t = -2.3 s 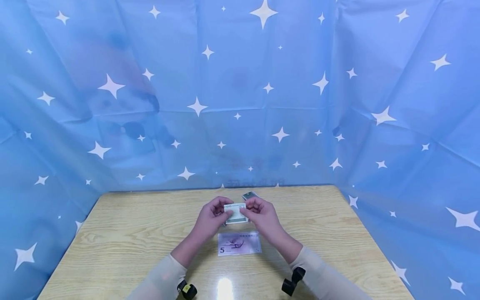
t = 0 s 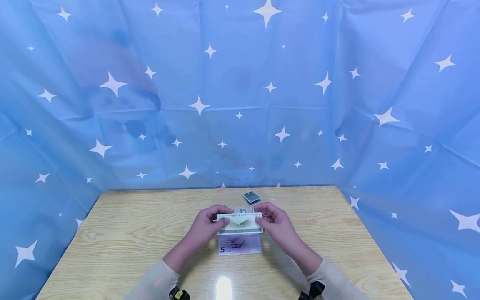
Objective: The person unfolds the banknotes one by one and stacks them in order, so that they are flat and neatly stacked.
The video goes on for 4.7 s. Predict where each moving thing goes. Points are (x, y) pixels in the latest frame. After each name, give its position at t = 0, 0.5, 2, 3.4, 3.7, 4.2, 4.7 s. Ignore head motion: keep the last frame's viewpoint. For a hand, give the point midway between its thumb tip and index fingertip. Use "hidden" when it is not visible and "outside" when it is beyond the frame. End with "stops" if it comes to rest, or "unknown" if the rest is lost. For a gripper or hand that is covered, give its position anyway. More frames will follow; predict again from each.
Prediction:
light green banknote: (240, 223) (241, 230) (241, 242) stops
left hand: (237, 217) (238, 224) (237, 239) (237, 235) (241, 223) (249, 211) (248, 209)
right hand: (260, 215) (259, 224) (257, 237) (258, 234) (259, 225) (257, 211) (254, 213)

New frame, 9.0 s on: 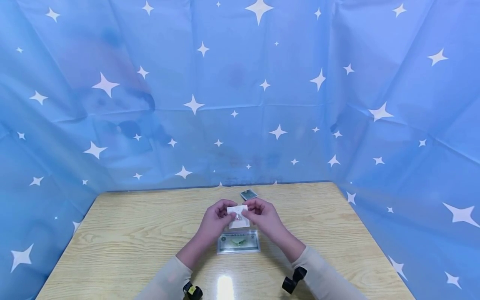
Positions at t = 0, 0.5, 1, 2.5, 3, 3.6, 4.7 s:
white banknote with portrait: (239, 217) (238, 217) (239, 218) (240, 223) (240, 225) (240, 230) (238, 240)
left hand: (242, 210) (242, 210) (244, 212) (235, 218) (236, 220) (236, 225) (234, 236)
right hand: (249, 210) (249, 213) (250, 214) (261, 218) (259, 219) (258, 224) (255, 235)

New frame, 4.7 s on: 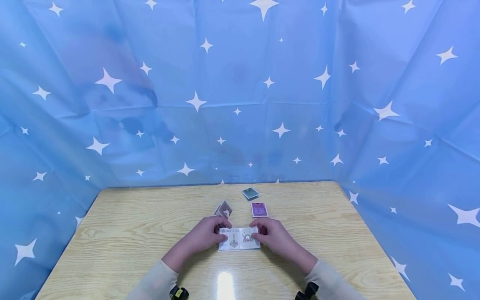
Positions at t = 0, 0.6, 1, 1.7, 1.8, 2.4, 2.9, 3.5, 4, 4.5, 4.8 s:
left hand: (235, 234) (234, 236) (234, 236) (234, 236) (234, 236) (244, 226) (259, 209) (261, 211) (260, 209) (259, 204) (257, 203)
right hand: (257, 233) (256, 235) (256, 235) (256, 234) (256, 234) (265, 221) (270, 207) (267, 211) (269, 208) (268, 205) (265, 204)

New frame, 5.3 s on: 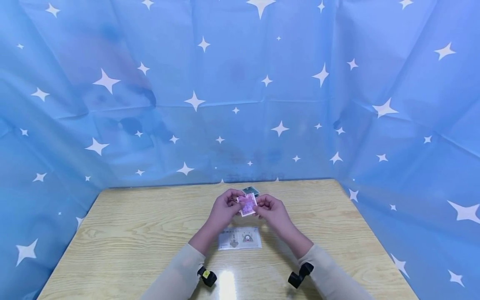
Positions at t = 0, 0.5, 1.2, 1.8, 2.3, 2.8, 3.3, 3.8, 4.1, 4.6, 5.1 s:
magenta banknote: (247, 205) (250, 207) (248, 211) (243, 210) (244, 210) (245, 211) (241, 212) (241, 220) (240, 224) (240, 234) (238, 238)
left hand: (250, 201) (251, 207) (250, 206) (249, 206) (248, 206) (248, 207) (242, 210) (238, 216) (238, 219) (237, 230) (234, 232)
right hand: (260, 206) (260, 203) (257, 204) (254, 208) (253, 208) (257, 209) (262, 209) (261, 215) (259, 219) (257, 228) (256, 232)

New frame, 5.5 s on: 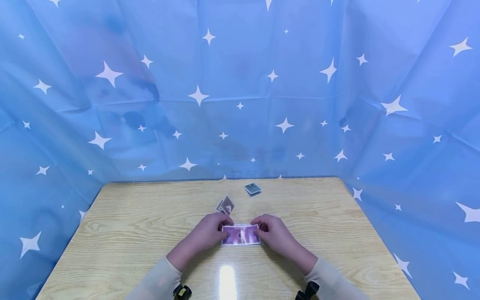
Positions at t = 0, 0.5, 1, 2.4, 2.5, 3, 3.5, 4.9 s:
left hand: (237, 230) (236, 232) (236, 232) (236, 229) (236, 227) (242, 215) (254, 190) (256, 191)
right hand: (258, 229) (259, 230) (259, 230) (257, 227) (258, 225) (261, 211) (267, 189) (262, 189)

